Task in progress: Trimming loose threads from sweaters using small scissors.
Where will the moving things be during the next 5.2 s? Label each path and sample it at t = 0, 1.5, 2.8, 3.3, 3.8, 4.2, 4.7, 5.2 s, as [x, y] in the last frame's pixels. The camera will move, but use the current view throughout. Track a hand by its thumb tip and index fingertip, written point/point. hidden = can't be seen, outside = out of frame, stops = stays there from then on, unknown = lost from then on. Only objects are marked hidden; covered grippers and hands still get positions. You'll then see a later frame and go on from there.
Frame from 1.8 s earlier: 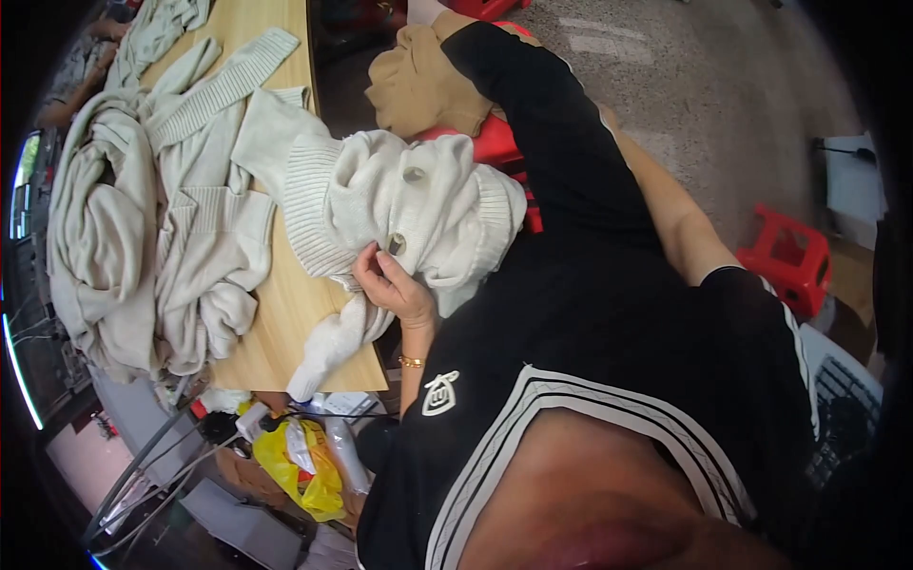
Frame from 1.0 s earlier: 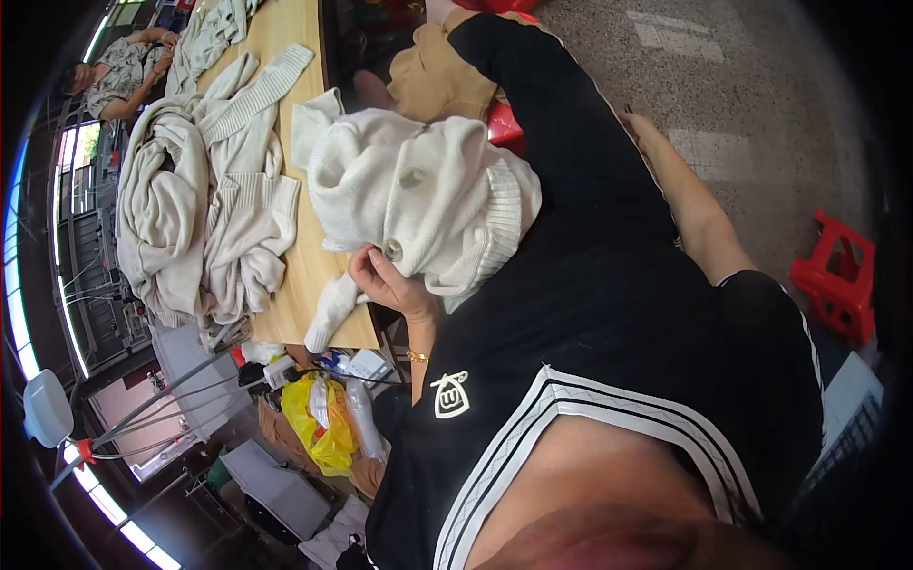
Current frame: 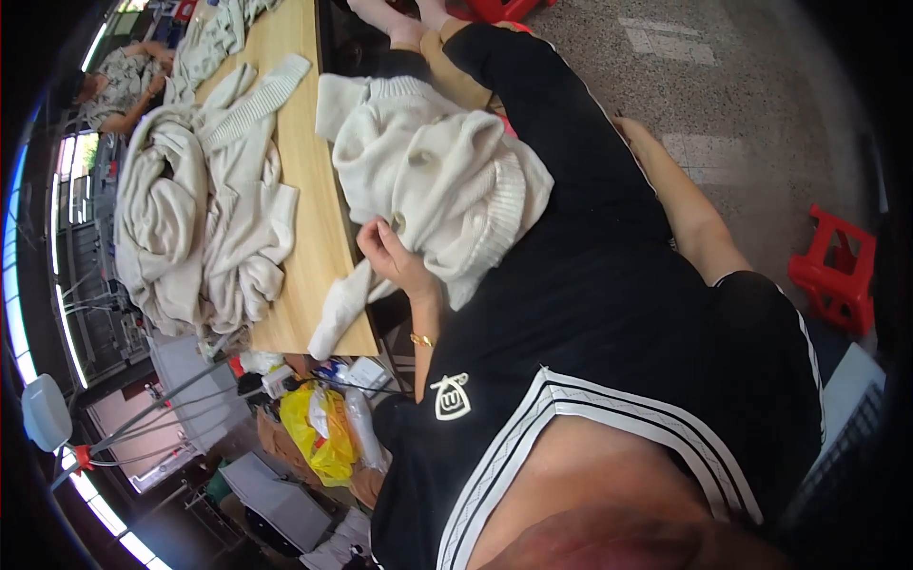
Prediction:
cream knit buttoned cardigan: [428, 178] [467, 185] [467, 185] [467, 185] [478, 204] [467, 156] [516, 177] [514, 184]
small black thread snips: hidden [725, 178] [546, 81] [546, 71] [523, 123] outside [640, 70] [522, 134]
left hand: [378, 226]/[379, 220] [366, 225]/[326, 197] [348, 240]/[317, 214] [348, 232]/[317, 206] [403, 247]/[393, 210] [365, 206]/[360, 188] [429, 179]/[422, 166] [482, 163]/[459, 162]
right hand: [602, 117]/[601, 122] [712, 177]/[715, 185] [530, 90]/[520, 66] [525, 79]/[514, 54] [510, 143]/[496, 131] outside [622, 71]/[614, 57] [520, 137]/[498, 122]

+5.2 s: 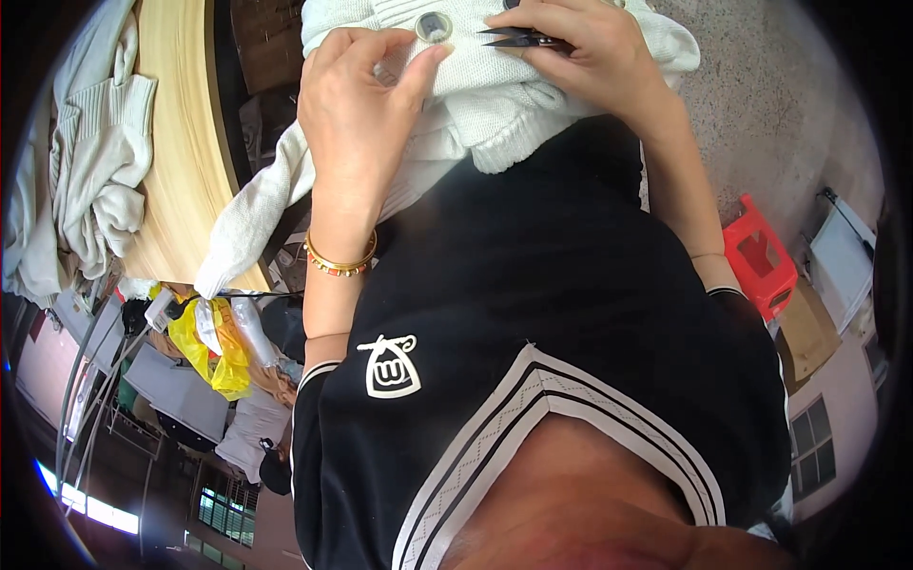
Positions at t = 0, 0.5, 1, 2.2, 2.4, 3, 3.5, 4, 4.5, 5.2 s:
cream knit buttoned cardigan: [478, 93] [478, 93] [483, 97] [472, 87] [466, 93] [453, 84] [454, 87] [423, 100] [419, 120] [428, 108]
small black thread snips: [528, 40] [500, 45] [470, 28] [477, 8] [473, 13] [435, 20] [430, 19] [487, 2] [381, 70] [380, 42]
left hand: [443, 57]/[405, 45] [427, 62]/[408, 47] [434, 68]/[410, 51] [408, 34]/[399, 36] [405, 32]/[395, 34] [397, 31]/[382, 35] [409, 44]/[399, 43] [325, 111]/[315, 98] [349, 90]/[337, 75] [333, 74]/[332, 67]
right hand: [518, 39]/[499, 11] [504, 50]/[461, 14] [457, 48]/[433, 18] [456, 25]/outside [458, 28]/outside [434, 26]/outside [431, 20]/outside [458, 20]/outside [376, 86]/[342, 54] [375, 56]/[360, 43]

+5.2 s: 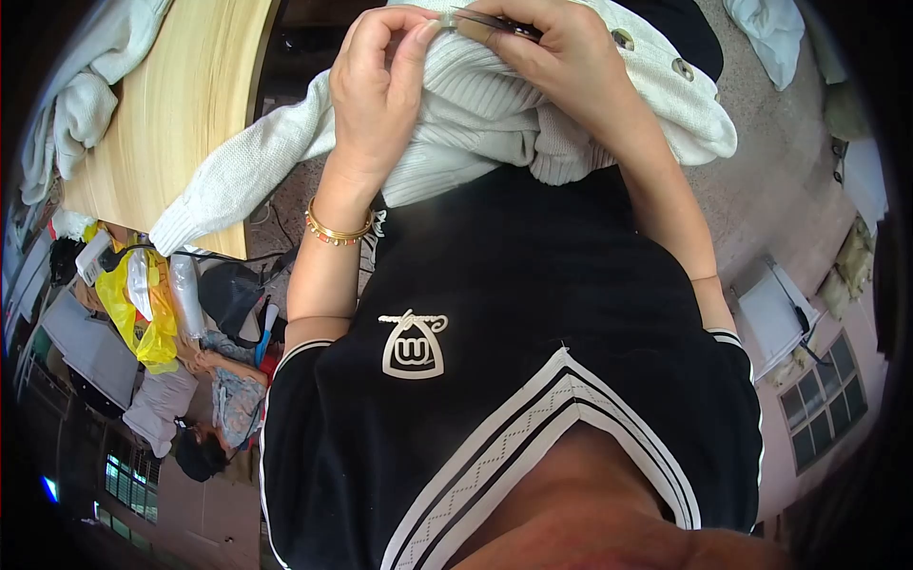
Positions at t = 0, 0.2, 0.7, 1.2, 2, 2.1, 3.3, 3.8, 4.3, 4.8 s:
cream knit buttoned cardigan: [499, 107] [496, 108] [488, 104] [488, 106] [487, 111] [489, 112] [539, 119] [510, 121] [540, 136] [569, 93]
small black thread snips: [499, 24] [508, 12] [473, 31] [467, 32] hidden hidden [702, 171] [710, 142] [644, 232] [709, 203]
left hand: [432, 31]/[430, 23] [423, 26]/[420, 21] [433, 26]/[423, 24] [420, 26]/[417, 22] [415, 28]/[414, 22] [415, 28]/[415, 21] [245, 131]/[258, 114] [254, 113]/[259, 100] [238, 117]/[255, 99] [488, 148]/[531, 27]
right hand: [488, 36]/[474, 14] [495, 39]/outside [492, 49]/[484, 16] [486, 47]/[488, 25] [491, 42]/[482, 30] [489, 41]/[482, 29] [679, 168]/[698, 139] [699, 136]/[709, 118] [639, 226]/[650, 200] [658, 119]/[679, 93]

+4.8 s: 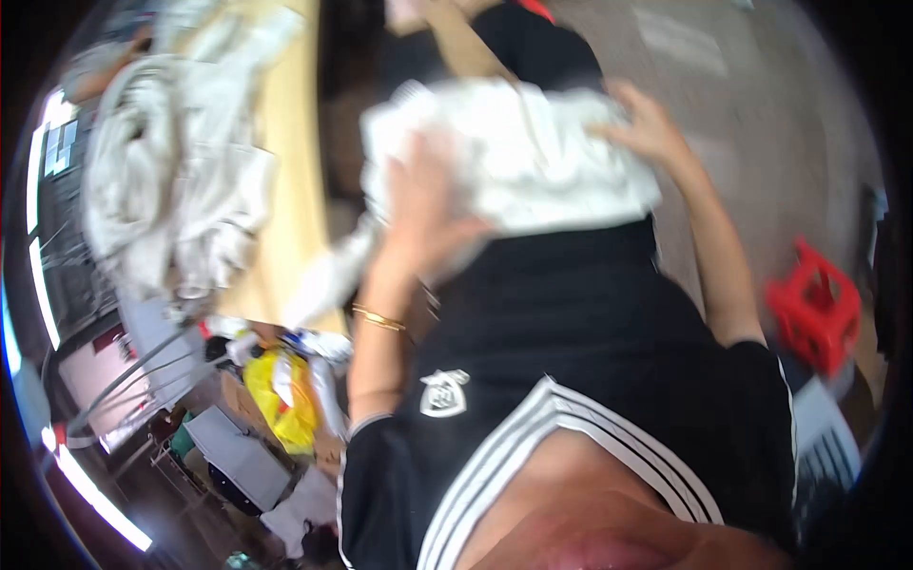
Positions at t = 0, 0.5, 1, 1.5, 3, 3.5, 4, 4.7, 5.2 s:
cream knit buttoned cardigan: [514, 157] [516, 124] [242, 81] [154, 142] hidden hidden hidden hidden hidden
small black thread snips: [683, 152] [682, 51] [661, 81] [667, 90] [663, 81] [674, 84] [691, 75] [782, 93] hidden
cream knit buttoned cardigan: hidden hidden hidden hidden [209, 209] [258, 171] [236, 158] [366, 130] [514, 141]
left hand: [483, 224]/[446, 136] [469, 147]/[457, 111] unknown
right hand: [603, 124]/[607, 89] [645, 57]/[631, 43] [648, 87]/[656, 65] [644, 93]/[651, 74] [646, 79]/[647, 66] [661, 83]/[663, 69] [673, 70]/[674, 61] outside [805, 132]/[785, 102]

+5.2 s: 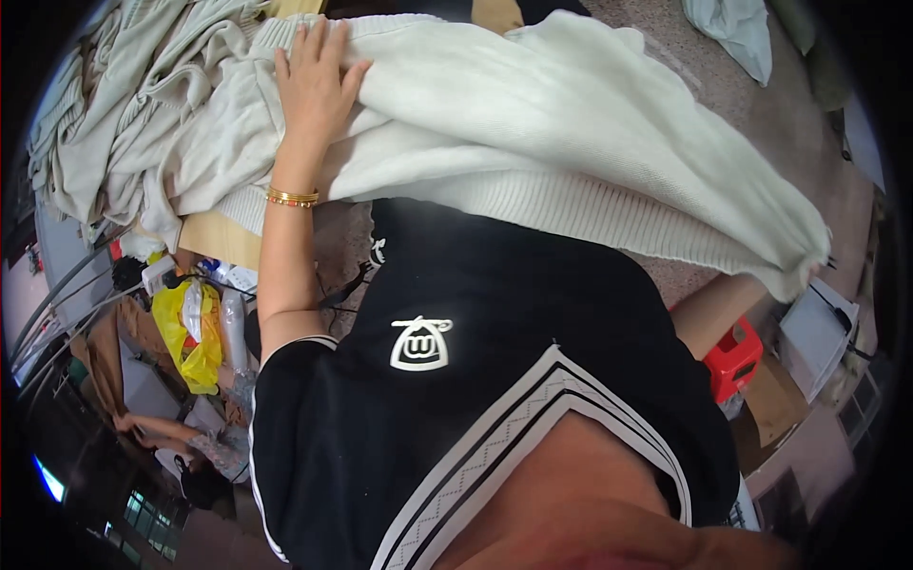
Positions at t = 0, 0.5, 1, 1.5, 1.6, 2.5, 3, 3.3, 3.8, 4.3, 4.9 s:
small black thread snips: [827, 262] [683, 123] [577, 142] [570, 131] [566, 132] [565, 88] [538, 104] [540, 93] [540, 86] [534, 92] [524, 92]
cream knit buttoned cardigan: [528, 128] [478, 122] [428, 149] [464, 167] [465, 174] [460, 152] [457, 154] [462, 150] [471, 146] [479, 139] [483, 143]
left hand: [357, 57]/[339, 21] [331, 46]/[313, 29] [474, 181]/[487, 162] [506, 116]/[525, 95] [501, 115]/[513, 103] [471, 126]/[465, 80] [463, 114]/[462, 88] [467, 117]/[463, 91] [475, 98]/[470, 88] [472, 84]/[471, 80] [479, 88]/[477, 85]
right hand: [775, 231]/[769, 201] [662, 112]/[658, 96] [543, 145]/[544, 128] [538, 137]/[543, 138] [535, 134]/[541, 135] [523, 90]/[515, 82] [502, 106]/[491, 74] [501, 92]/[489, 81] [502, 88]/[489, 79] [534, 107]/[538, 75] [520, 99]/[530, 79]

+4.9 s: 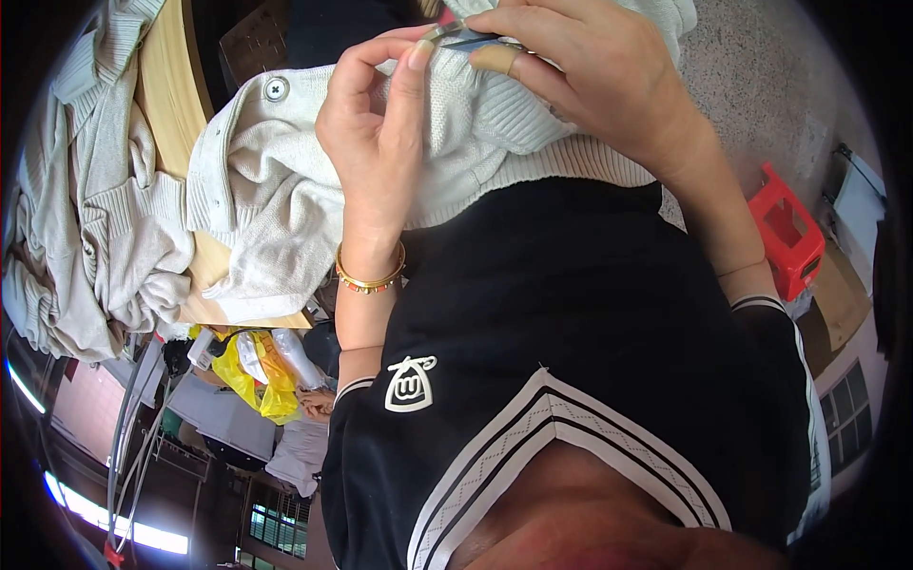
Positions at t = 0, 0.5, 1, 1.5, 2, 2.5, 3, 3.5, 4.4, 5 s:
small black thread snips: [485, 41] [471, 41] [470, 44] [467, 31] outside [415, 104] [363, 135] [373, 97] [348, 134] [351, 123]
cream knit buttoned cardigan: [456, 135] [460, 138] [459, 142] [420, 147] [396, 148] [395, 184] [398, 186] [400, 176] [383, 185] [395, 175]
left hand: [421, 53]/[418, 47] [426, 48]/[429, 45] [430, 53]/[432, 52] [296, 57]/[335, 18] [269, 120]/[308, 104] [349, 179]/[342, 156] [343, 164]/[334, 149] [330, 158]/[318, 156] [317, 138]/[312, 138] [333, 132]/[321, 131]
right hand: [484, 55]/[487, 19] [498, 49]/[487, 19] [502, 53]/[504, 36] [461, 87]/[450, 61] [551, 27]/[527, 1] [388, 133]/[341, 104] [364, 144]/[334, 140] [350, 128]/[346, 119] [358, 144]/[330, 120] [357, 132]/[345, 103]

